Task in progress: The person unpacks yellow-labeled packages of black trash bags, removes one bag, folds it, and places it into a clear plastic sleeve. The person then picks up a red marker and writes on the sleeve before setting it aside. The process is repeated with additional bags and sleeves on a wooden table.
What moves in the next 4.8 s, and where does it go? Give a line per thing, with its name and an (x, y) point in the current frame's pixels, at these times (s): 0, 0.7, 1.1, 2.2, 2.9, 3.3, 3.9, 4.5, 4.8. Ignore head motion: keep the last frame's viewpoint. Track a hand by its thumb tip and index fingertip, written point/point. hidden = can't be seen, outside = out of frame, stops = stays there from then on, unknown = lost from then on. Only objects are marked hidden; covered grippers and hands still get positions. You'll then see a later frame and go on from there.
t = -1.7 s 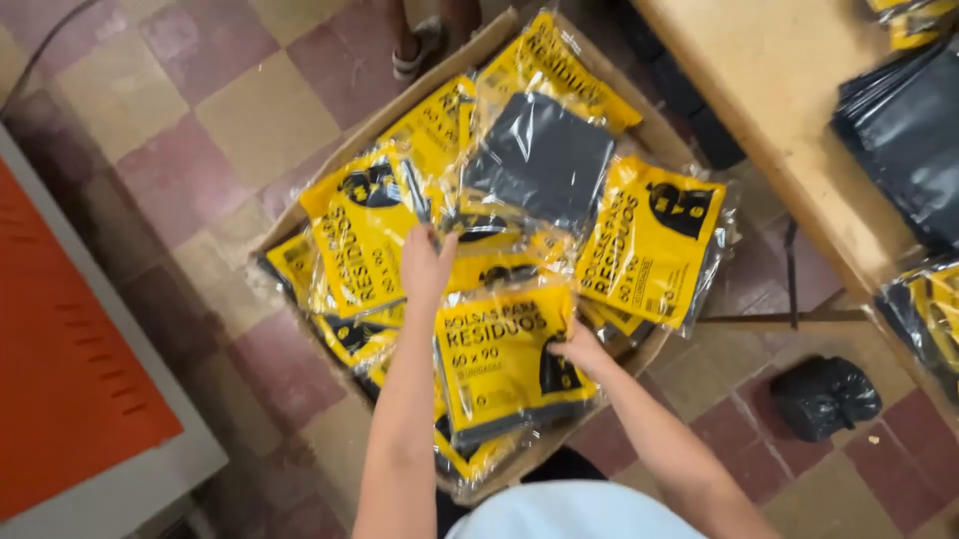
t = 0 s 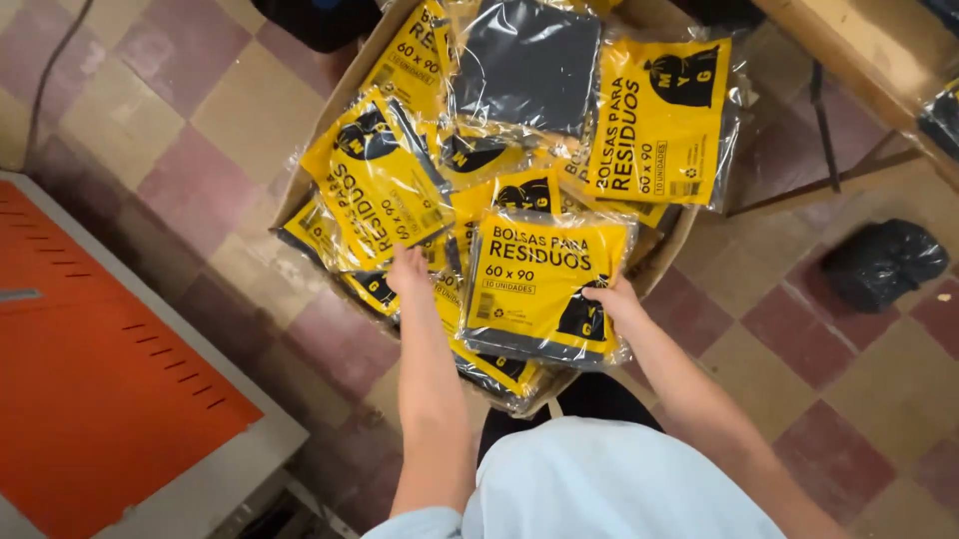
stack of yellow trash bag packages: (545, 284) (533, 280) (553, 307) (543, 276) (497, 343) (585, 385) outside outside outside
single yellow trash bag package: (378, 180) (378, 203) (509, 265) (540, 272) hidden hidden hidden hidden hidden
left hand: (392, 251)/(405, 255) (384, 204)/(359, 183) (461, 271)/(442, 250) (479, 258)/(482, 241) (441, 316)/(457, 306) (507, 360)/(520, 343) outside/(930, 339) outside outside
right hand: (577, 292)/(592, 272) (567, 283)/(576, 262) (559, 285)/(565, 263) (572, 246)/(577, 259) (525, 367)/(533, 318) (668, 420)/(675, 348) outside outside outside

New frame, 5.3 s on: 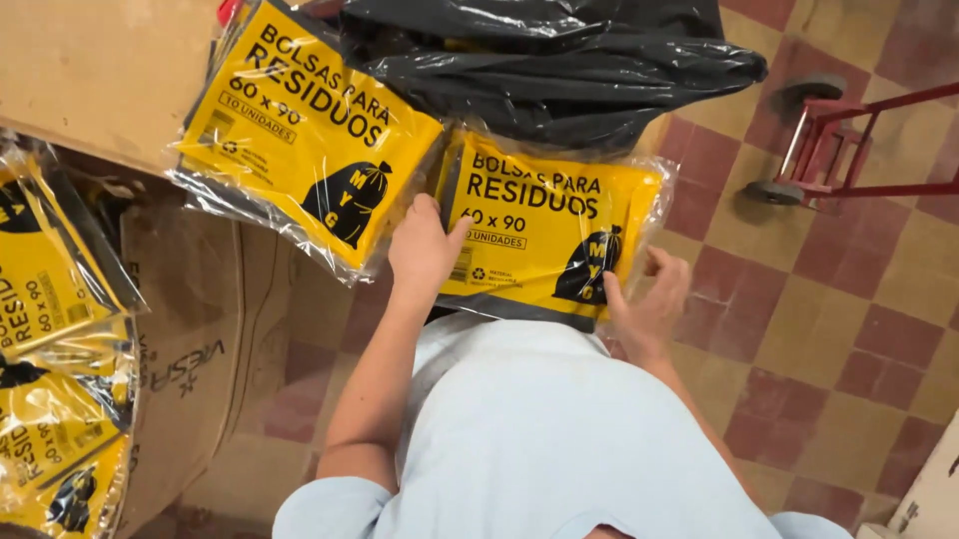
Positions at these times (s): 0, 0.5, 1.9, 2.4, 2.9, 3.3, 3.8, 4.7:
left hand: (467, 219)/(438, 218) (515, 328)/(525, 316) (475, 228)/(448, 216) (500, 260)/(505, 246) (452, 229)/(423, 211) (499, 278)/(494, 257) (469, 231)/(437, 218) (493, 251)/(482, 219)
right hand: (604, 273)/(646, 249) (654, 272)/(684, 201) (618, 250)/(638, 234) (617, 256)/(650, 238) (566, 258)/(600, 235) (602, 257)/(640, 232) (572, 252)/(603, 230) (579, 258)/(610, 239)

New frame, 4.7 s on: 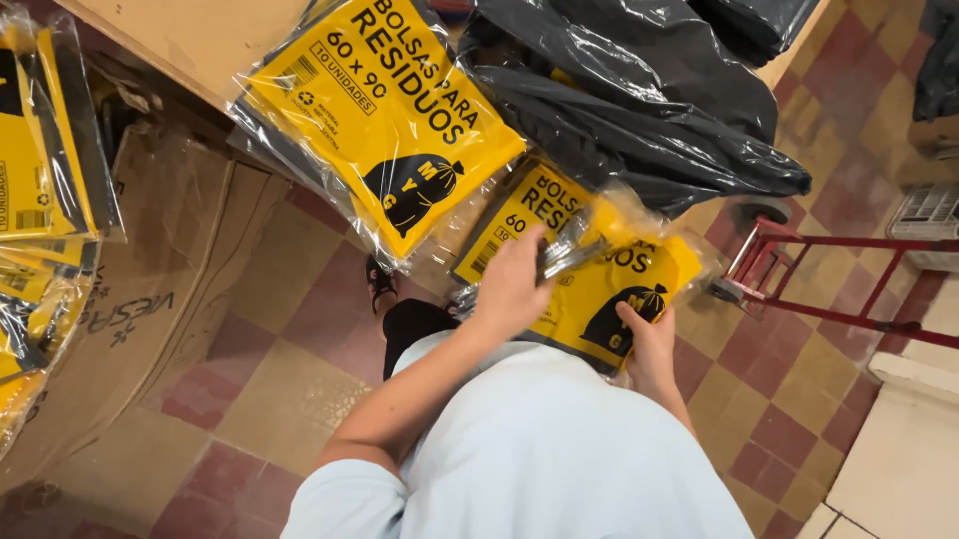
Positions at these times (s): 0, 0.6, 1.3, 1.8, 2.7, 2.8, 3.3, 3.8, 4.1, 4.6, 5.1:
second stack of yellow trash bag packages: (382, 120) (382, 120) (382, 120) (391, 127) (403, 136) (402, 139) (401, 135) (403, 140) (403, 140) (404, 144) (385, 145)
left hand: (545, 276)/(545, 244) (536, 249)/(492, 205) (536, 249)/(510, 225) (384, 73)/(358, 45) (307, 75)/(283, 57) (309, 73)/(278, 55) (308, 87)/(275, 60) (320, 86)/(294, 57) (306, 94)/(292, 55) (316, 86)/(292, 65) (334, 85)/(303, 46)
right hand: (614, 304)/(642, 293) (609, 308)/(637, 297) (606, 302)/(642, 291) (606, 295)/(676, 285) (401, 202)/(427, 186) (400, 200)/(426, 185) (406, 201)/(431, 189) (405, 203)/(428, 188) (406, 202)/(428, 189) (405, 205)/(426, 191) (416, 200)/(436, 188)

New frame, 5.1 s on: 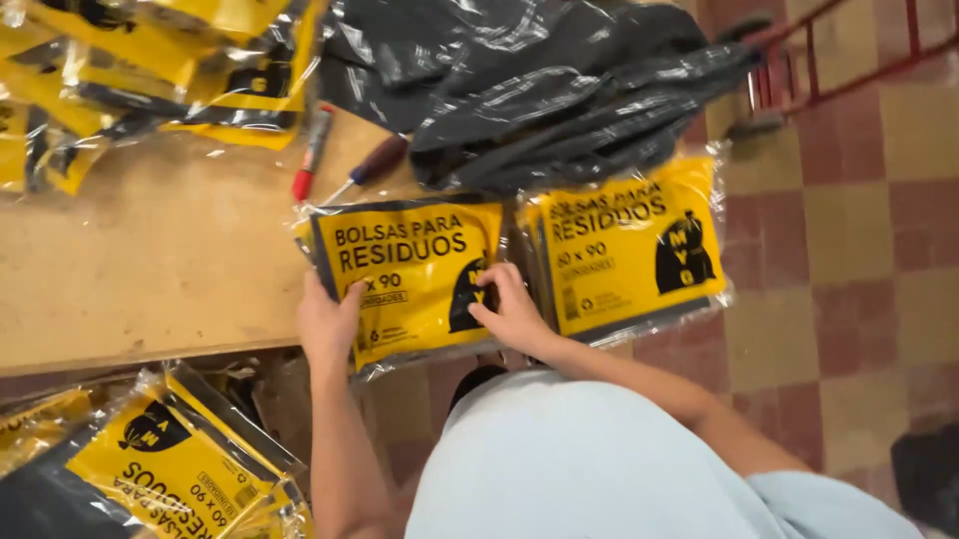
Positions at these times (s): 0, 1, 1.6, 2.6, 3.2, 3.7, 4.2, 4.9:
stack of yellow trash bag packages: (629, 247) (661, 253) (655, 267) (662, 240) (642, 261) (643, 286) (646, 305) (636, 311)
second stack of yellow trash bag packages: (417, 279) (650, 252) hidden hidden hidden hidden hidden hidden
left hand: (364, 286)/(324, 274) (600, 269)/(552, 256) (564, 252)/(516, 236) (523, 186)/(485, 171) (559, 312)/(525, 311) (522, 346)/(507, 324) (604, 368)/(596, 338) (603, 358)/(582, 337)
right hand: (472, 310)/(479, 290) (729, 238)/(725, 233) (704, 222)/(743, 173) (774, 164)/(795, 148) (699, 223)/(690, 225) (710, 266)/(691, 258) (640, 219)/(652, 192) (604, 248)/(595, 202)

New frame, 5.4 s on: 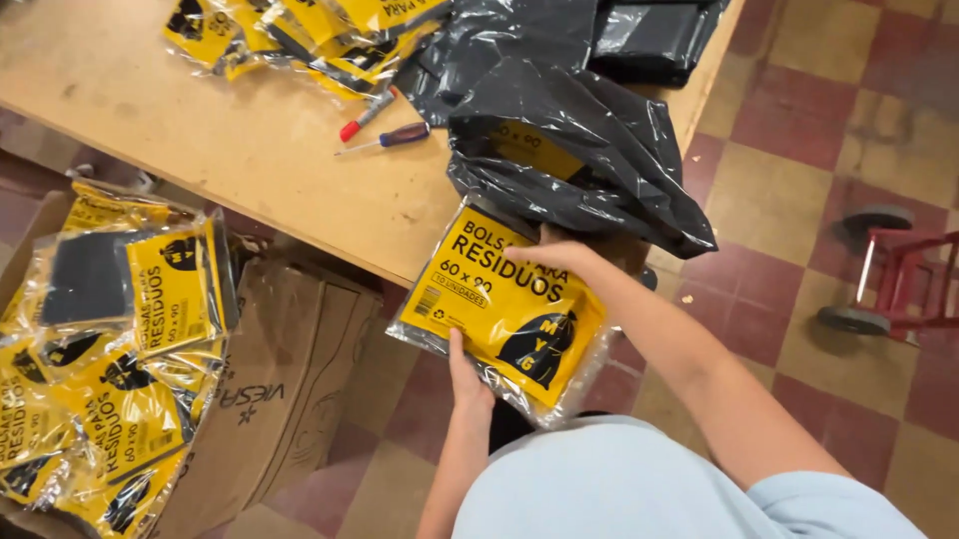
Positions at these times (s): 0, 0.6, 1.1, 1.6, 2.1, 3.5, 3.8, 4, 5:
stack of yellow trash bag packages: (506, 311) (518, 250) (547, 221) (553, 190) (560, 158) (549, 99) (542, 106) (528, 95) (501, 171)
large black plastic bag: (569, 157) (569, 157) (633, 140) (641, 158) (601, 124) (533, 159) (552, 152) (551, 139) (517, 192)
left hand: (457, 316)/(472, 319) (465, 219)/(445, 204) (602, 81)/(594, 131) (512, 118)/(528, 115) (458, 219)/(458, 200) (575, 67)/(598, 21) (559, 9)/(558, 17) (520, 17)/(520, 21) (431, 285)/(431, 253)
right hand: (504, 263)/(539, 241) (544, 252)/(544, 233) (559, 258)/(564, 246) (581, 209)/(574, 218) (567, 174)/(567, 181) (536, 185)/(532, 163) (522, 180)/(526, 197) (566, 167)/(565, 181) (459, 233)/(460, 161)

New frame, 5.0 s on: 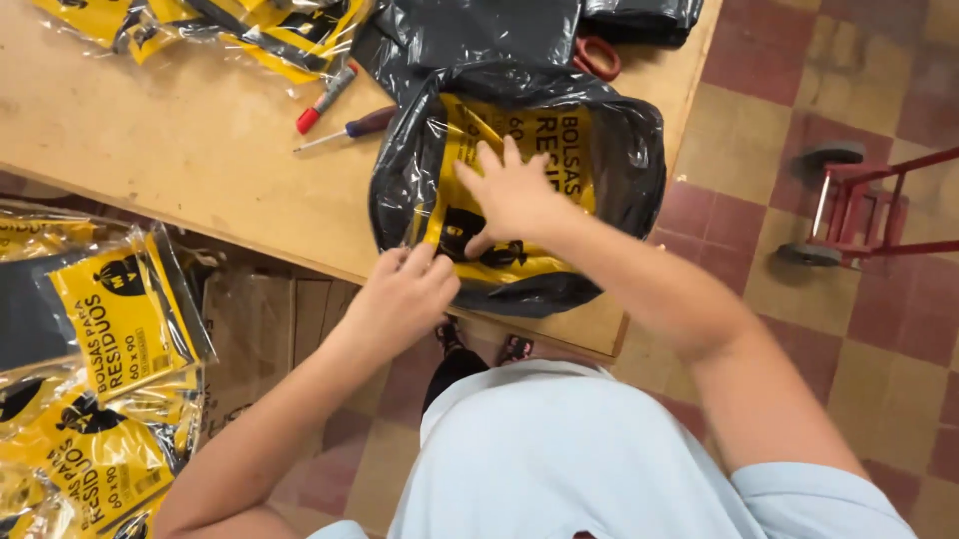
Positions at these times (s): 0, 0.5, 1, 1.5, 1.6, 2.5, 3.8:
stack of yellow trash bag packages: (517, 187) (508, 178) (506, 175) (500, 174) (514, 178) (496, 169) hidden
large black plastic bag: (517, 187) (505, 176) (510, 186) (474, 164) (476, 171) (503, 166) (520, 206)
left hand: (444, 315)/(443, 283) (446, 288)/(438, 288) (421, 73)/(417, 77) outside (454, 110)/(455, 110) (395, 266)/(387, 236) (513, 204)/(509, 198)
right hand: (467, 253)/(457, 165) (474, 267)/(448, 177) (473, 251)/(450, 177) (462, 244)/(444, 171) (454, 243)/(461, 173) (630, 273)/(655, 255) (525, 209)/(516, 193)

